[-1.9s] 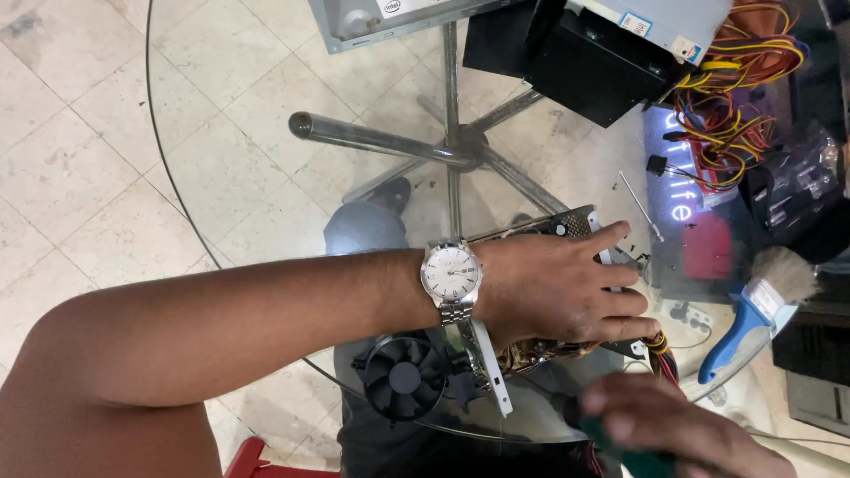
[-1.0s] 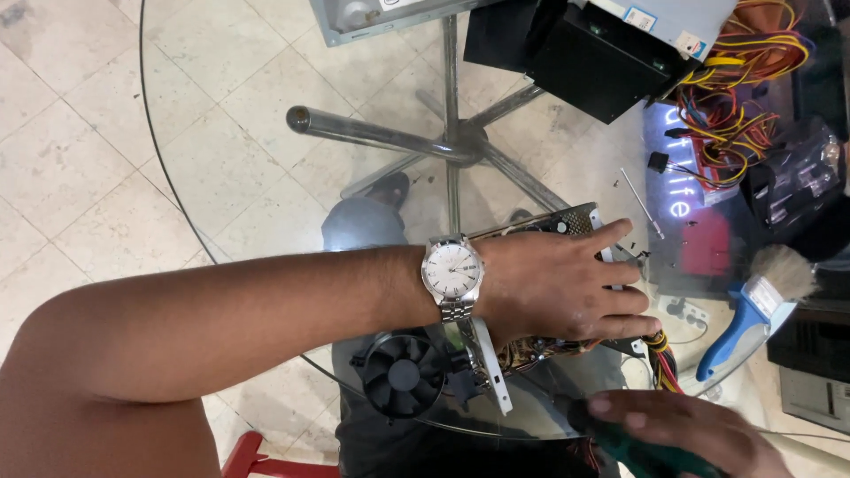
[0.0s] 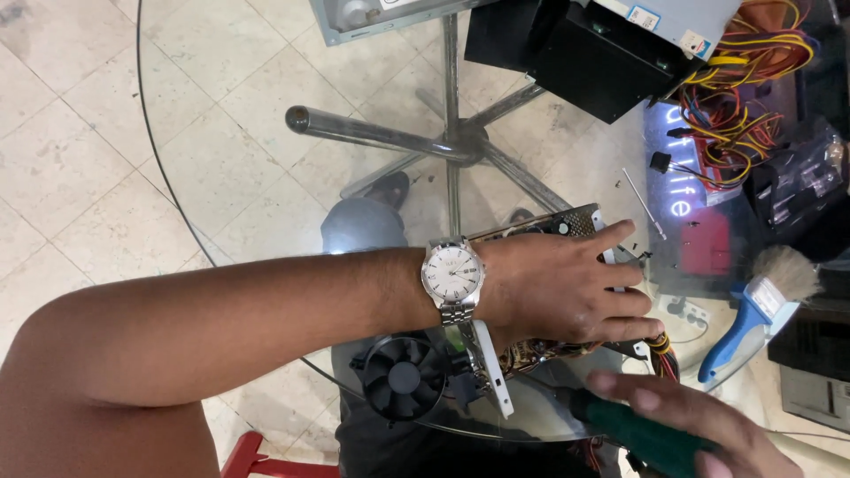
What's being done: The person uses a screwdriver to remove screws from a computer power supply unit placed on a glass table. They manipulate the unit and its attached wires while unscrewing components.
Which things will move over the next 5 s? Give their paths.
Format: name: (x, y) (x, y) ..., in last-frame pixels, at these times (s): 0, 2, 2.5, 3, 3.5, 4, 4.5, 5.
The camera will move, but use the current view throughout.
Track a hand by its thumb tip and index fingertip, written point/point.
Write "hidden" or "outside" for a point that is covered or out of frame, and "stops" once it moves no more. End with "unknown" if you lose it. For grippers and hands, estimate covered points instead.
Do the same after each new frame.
green-handled screwdriver: (604, 416) outside outside outside (821, 121) (839, 145) (828, 167) outside
small screw: hidden hidden hidden hidden hidden (640, 196) (638, 198) (651, 166)
left hand: (513, 364)/(666, 327) (490, 361)/(663, 323) (520, 344)/(690, 258) (576, 255)/(607, 168) (609, 238)/(622, 170) (625, 217)/(644, 167) (643, 209)/(639, 198) (639, 172)/(661, 141)
right hand: (696, 456)/(630, 401) outside outside outside (842, 121)/outside outside outside outside

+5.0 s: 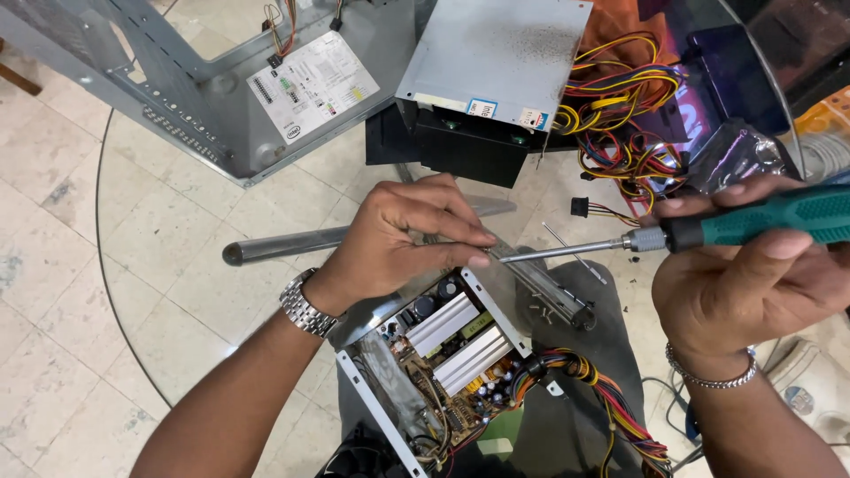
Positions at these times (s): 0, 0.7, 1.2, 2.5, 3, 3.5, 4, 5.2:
green-handled screwdriver: (717, 230) (707, 231) (703, 222) (651, 457) (618, 443) (575, 445) (555, 455) (560, 467)
small screw: (497, 260) (490, 250) (482, 231) hidden hidden hidden hidden hidden
left hand: (488, 268)/(493, 239) (493, 268)/(496, 241) (494, 264)/(494, 219) (486, 356)/(509, 317) stops
right hand: (797, 234)/(774, 206) (780, 241)/(813, 198) (770, 227)/(795, 204) outside outside/(704, 465) outside/(613, 447) outside/(589, 473) outside

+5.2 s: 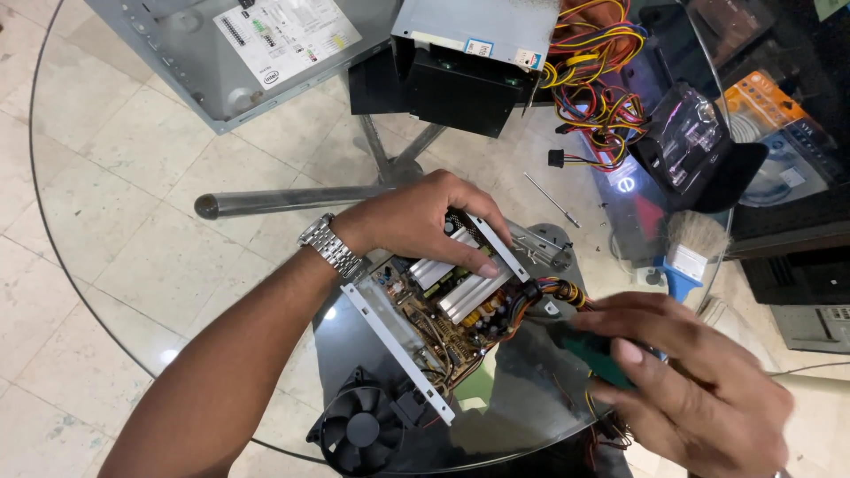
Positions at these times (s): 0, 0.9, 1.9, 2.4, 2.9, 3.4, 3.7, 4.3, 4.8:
green-handled screwdriver: (587, 345) (592, 348) (576, 326) (585, 333) (579, 340) (590, 334) (580, 332) (582, 318) (609, 402)
right hand: (594, 397)/(619, 344) (568, 392)/(627, 353) (590, 386)/(619, 308) (582, 372)/(632, 321) (575, 374)/(618, 321) (571, 369)/(634, 330) (586, 381)/(612, 318) (593, 347)/(630, 295) outside/(629, 430)

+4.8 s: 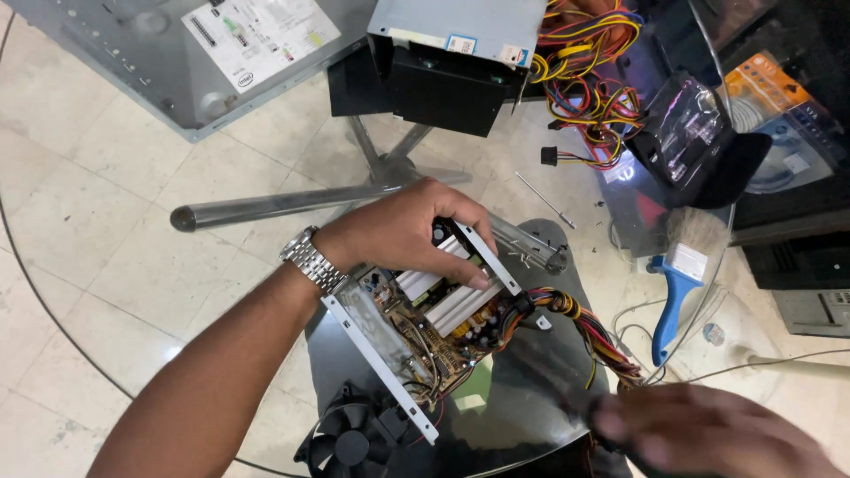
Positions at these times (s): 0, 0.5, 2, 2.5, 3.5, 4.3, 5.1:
green-handled screwdriver: (604, 422) (738, 237) (686, 224) (657, 212) (655, 215) (746, 233) (728, 216)
small screw: hidden hidden (509, 233) (491, 218) (500, 223) (505, 221) (503, 214)
left hand: (483, 287)/(492, 257) (483, 314)/(515, 283) (487, 239)/(505, 220) (487, 234)/(494, 230) (487, 226)/(495, 225) (504, 225)/(504, 210) (503, 230)/(502, 217)
right hand: outside/(626, 451) (820, 256)/outside (770, 228)/(793, 208) (734, 215)/(767, 195) (718, 219)/(774, 190) outside (847, 226)/outside

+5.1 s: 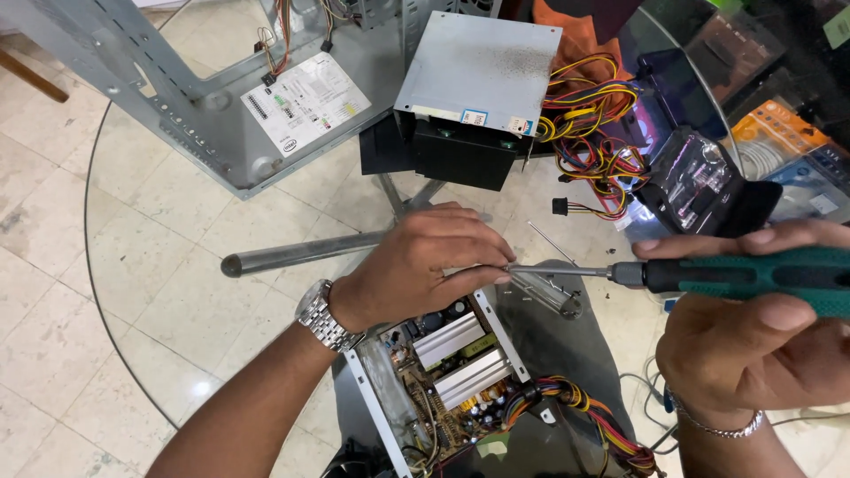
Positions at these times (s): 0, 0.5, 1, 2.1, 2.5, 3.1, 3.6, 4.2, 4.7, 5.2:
green-handled screwdriver: (697, 276) (690, 260) (828, 357) (796, 406) (631, 344) (590, 331) (603, 411) (559, 399) (571, 410) (567, 400)
open power supply unit with wires: (441, 376) (441, 376) (439, 390) (426, 341) (419, 358) stops
black cooling fan: (355, 465) (355, 465) outside (314, 465) (310, 443) stops
small screw: (507, 268) (510, 264) (600, 326) (629, 428) (527, 352) hidden hidden hidden hidden hidden
left hand: (510, 281)/(509, 269) (506, 292)/(508, 256) (629, 432)/(492, 312) outside/(483, 469) (416, 318)/(429, 269) (398, 260)/(403, 235) (396, 268)/(403, 241) (393, 272)/(401, 245) stops
right hand: (799, 288)/outside (782, 270)/(791, 243) outside/(786, 336) (835, 425)/outside (671, 359)/(731, 314) (672, 302)/(603, 318) (614, 382)/(569, 403) (599, 432)/(582, 407) (621, 411)/(620, 422) (588, 367)/(583, 366)

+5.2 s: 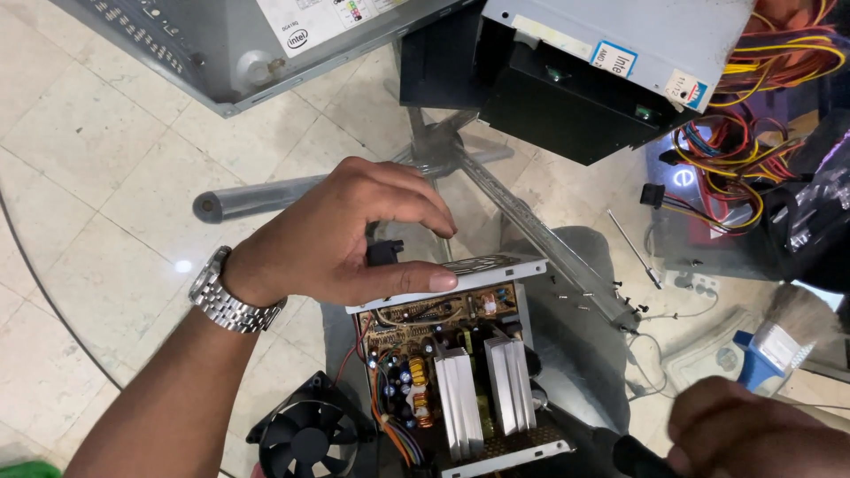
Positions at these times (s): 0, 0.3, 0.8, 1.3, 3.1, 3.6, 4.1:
green-handled screwdriver: (631, 455) (624, 454) (637, 452) (639, 453) hidden hidden (680, 439)
left hand: (453, 288)/(461, 243) (454, 286)/(460, 243) (451, 285)/(457, 242) (453, 287)/(458, 242) (436, 306)/(461, 271) (435, 308)/(450, 282) (436, 314)/(449, 286)
right hand: (669, 425)/(660, 421) outside outside/(673, 467) (765, 464)/(724, 440) unknown

